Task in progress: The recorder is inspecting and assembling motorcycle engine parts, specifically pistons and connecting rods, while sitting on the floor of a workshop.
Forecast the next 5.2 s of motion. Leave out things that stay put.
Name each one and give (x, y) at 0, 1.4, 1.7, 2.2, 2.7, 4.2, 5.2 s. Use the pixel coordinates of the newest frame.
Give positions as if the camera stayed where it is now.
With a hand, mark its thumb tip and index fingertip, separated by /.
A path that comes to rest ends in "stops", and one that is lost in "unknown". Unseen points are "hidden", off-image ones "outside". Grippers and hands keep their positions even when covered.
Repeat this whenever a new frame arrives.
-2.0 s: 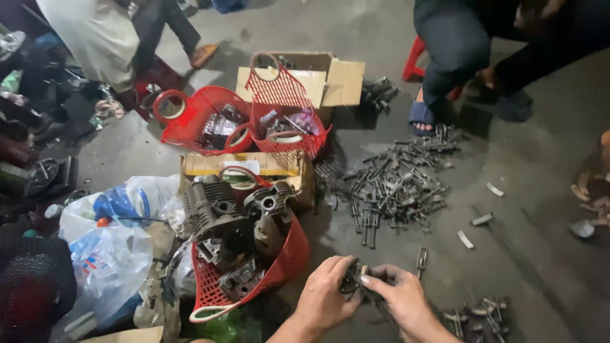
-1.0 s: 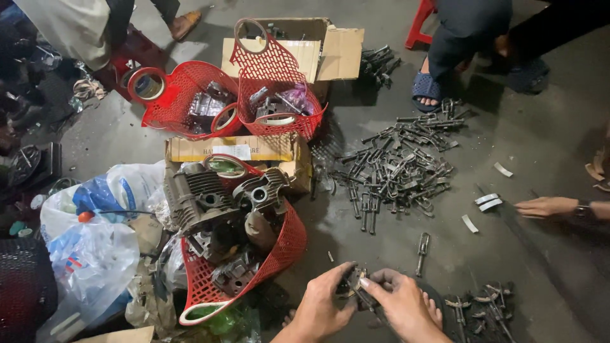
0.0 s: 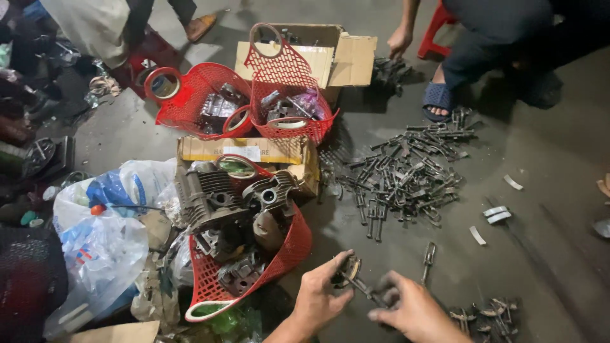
screw clamp holding a curved clutch shoe: (358, 280) (350, 273) (352, 274) (356, 282) (371, 299) (358, 285) (360, 286)
left hand: (349, 289)/(347, 250) (343, 282)/(339, 243) (343, 287)/(339, 246) (350, 298)/(352, 260) (360, 312)/(365, 274) (346, 298)/(349, 259) (355, 296)/(358, 263)
right hand: (370, 318)/(374, 289) (377, 290)/(379, 288) (381, 286)/(379, 299) (381, 279)/(383, 274) (376, 277)/(376, 284) (366, 329)/(382, 295) (379, 328)/(384, 300)

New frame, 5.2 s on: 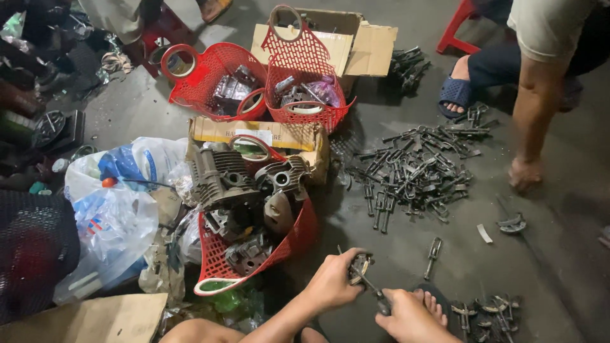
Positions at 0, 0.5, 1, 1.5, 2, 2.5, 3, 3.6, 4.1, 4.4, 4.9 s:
screw clamp holding a curved clutch shoe: (365, 277) (352, 259) (350, 255) (349, 247) (352, 270) (352, 273) (351, 272) (351, 263) (354, 257) (356, 258) (359, 255)
steel loop clamp with long bolt: (433, 256) (433, 256) (424, 254) (391, 238) (370, 270) (372, 276) (374, 277) (366, 265) (378, 257) (389, 261) (389, 256)
left hand: (362, 285)/(367, 254) (341, 258)/(341, 236) (339, 258)/(336, 241) (342, 250)/(339, 238) (349, 278)/(355, 272) (348, 284)/(355, 277) (348, 286)/(349, 274) (345, 268)/(345, 254) (340, 260)/(343, 234) (344, 260)/(345, 236) (349, 259)/(350, 243)
right hand: (381, 320)/(387, 293) (445, 250)/(459, 246) (420, 260)/(435, 259) (406, 241)/(413, 216) (367, 273)/(383, 260) (373, 264)/(385, 265) (377, 259)/(384, 258) (384, 250)/(385, 255) (392, 244)/(394, 244) (396, 244)/(397, 252) (393, 240)/(393, 245)

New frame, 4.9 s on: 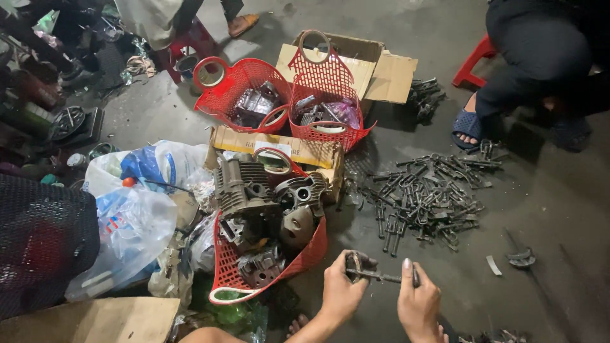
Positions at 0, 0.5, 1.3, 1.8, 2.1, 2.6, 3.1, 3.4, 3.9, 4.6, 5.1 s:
screw clamp holding a curved clutch shoe: (372, 274) (375, 269) (367, 274) (358, 268) (362, 266) (493, 300) (486, 305) stops
steel loop clamp with long bolt: (415, 276) (420, 268) (420, 281) (407, 297) (411, 304) (421, 270) (424, 258) (426, 254) (432, 244) stops
steel loop clamp with long bolt: (390, 232) (390, 232) (390, 232) (390, 232) (390, 232) (390, 232) (390, 232) (386, 219) (371, 232) (375, 247) (382, 243)
curved silver clutch shoe: (522, 260) (522, 260) (522, 260) (522, 260) (522, 260) (522, 260) (522, 260) (522, 260) (522, 260) (499, 268) (397, 268)
left hand: (365, 277)/(366, 262) (368, 274)/(368, 249) (359, 275)/(363, 247) (364, 263)/(320, 217) (361, 265)/(324, 215) (351, 317)/(359, 295) (366, 261)/(372, 255) (374, 247)/(381, 242) (359, 238)/(357, 233) (357, 250)/(354, 247) (372, 250)/(370, 245)
right hand: (408, 262)/(407, 267) (411, 255)/(416, 260) (411, 264)/(402, 275) (397, 278)/(396, 275) (404, 276)/(403, 272) (502, 311)/(520, 317) unknown

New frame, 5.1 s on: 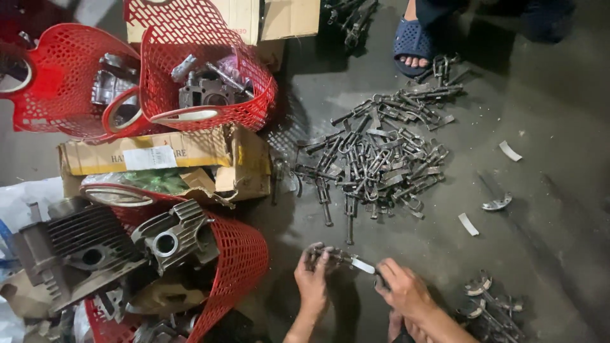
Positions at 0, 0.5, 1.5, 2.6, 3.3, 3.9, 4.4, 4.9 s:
curved silver clutch shoe: (363, 266) (354, 258) (350, 257) stops
curved brown friction lining: hidden hidden (363, 255) (348, 256) (350, 255) (350, 255) hidden hidden
curved dark metal strip: hidden hidden hidden hidden (398, 204) (367, 250) (351, 255) (350, 255)
left hand: (325, 254)/(323, 246) (334, 258)/(330, 251) (330, 257)/(327, 249) (328, 258)/(324, 250) (330, 257)/(326, 250) (332, 257)/(328, 250) (334, 258)/(330, 251) (338, 258)/(332, 249)
right hand: (378, 287)/(378, 270) (376, 272)/(371, 257) (378, 262)/(374, 266) (378, 230)/(384, 233) (401, 213)/(398, 199) (382, 260)/(384, 248) (370, 268)/(362, 249) (362, 269)/(356, 250)

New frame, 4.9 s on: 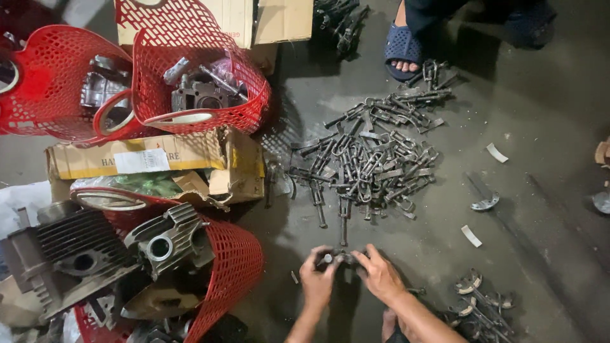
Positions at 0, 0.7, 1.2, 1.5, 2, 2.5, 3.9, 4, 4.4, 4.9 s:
steel loop clamp with long bolt: (336, 257) (337, 257) (335, 258) (337, 257) (338, 259) (356, 260) outside outside outside outside
curved silver clutch shoe: (348, 259) (347, 260) (345, 261) (344, 260) (343, 258) (341, 257) outside outside outside outside
curved dark metal strip: (349, 257) (348, 258) (346, 259) (346, 258) (346, 257) (345, 255) outside outside outside outside
left hand: (337, 261)/(331, 252) (333, 260)/(328, 256) (333, 259)/(326, 257) (333, 265)/(330, 247) (343, 265)/(317, 245) (351, 262)/(342, 247) outside outside outside outside
right hand: (361, 272)/(355, 252) (354, 271)/(355, 256) (353, 272)/(352, 257) (348, 269)/(348, 251) (343, 266)/(340, 253) (365, 275)/(368, 265) outside outside outside outside

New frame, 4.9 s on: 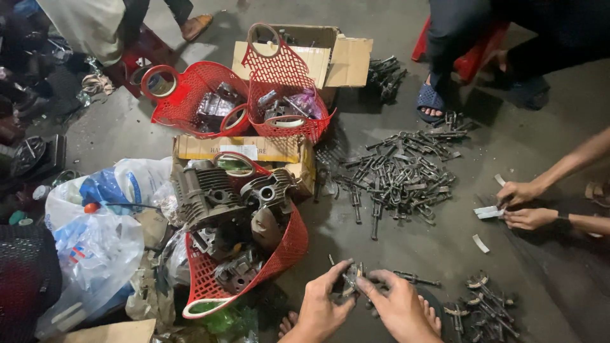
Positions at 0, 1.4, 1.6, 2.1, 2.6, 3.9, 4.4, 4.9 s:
steel loop clamp with long bolt: (360, 290) (349, 270) (348, 269) (350, 268) (352, 272) (356, 275) (358, 275) (360, 288)
curved silver clutch shoe: (350, 283) (334, 260) (333, 259) (336, 261) (336, 266) (341, 269) (341, 269) (343, 278)
curved brown friction lining: hidden (342, 255) (341, 255) (343, 257) (345, 261) (348, 267) (348, 267) (349, 277)
curved dark metal strip: (358, 278) (345, 257) (344, 256) (346, 258) (348, 261) (351, 267) (351, 268) (352, 278)
left hand: (352, 297)/(349, 262) (338, 276)/(331, 243) (339, 275)/(330, 242) (340, 277)/(330, 244) (342, 284)/(333, 248) (345, 287)/(338, 256) (345, 288)/(339, 256) (335, 265)/(332, 265)
right hand: (360, 285)/(369, 279) (367, 283)/(373, 273) (371, 283)/(374, 275) (376, 278)/(376, 277) (377, 278)/(380, 291) (373, 291)/(378, 285) (377, 282)/(380, 296) (382, 288)/(382, 307)

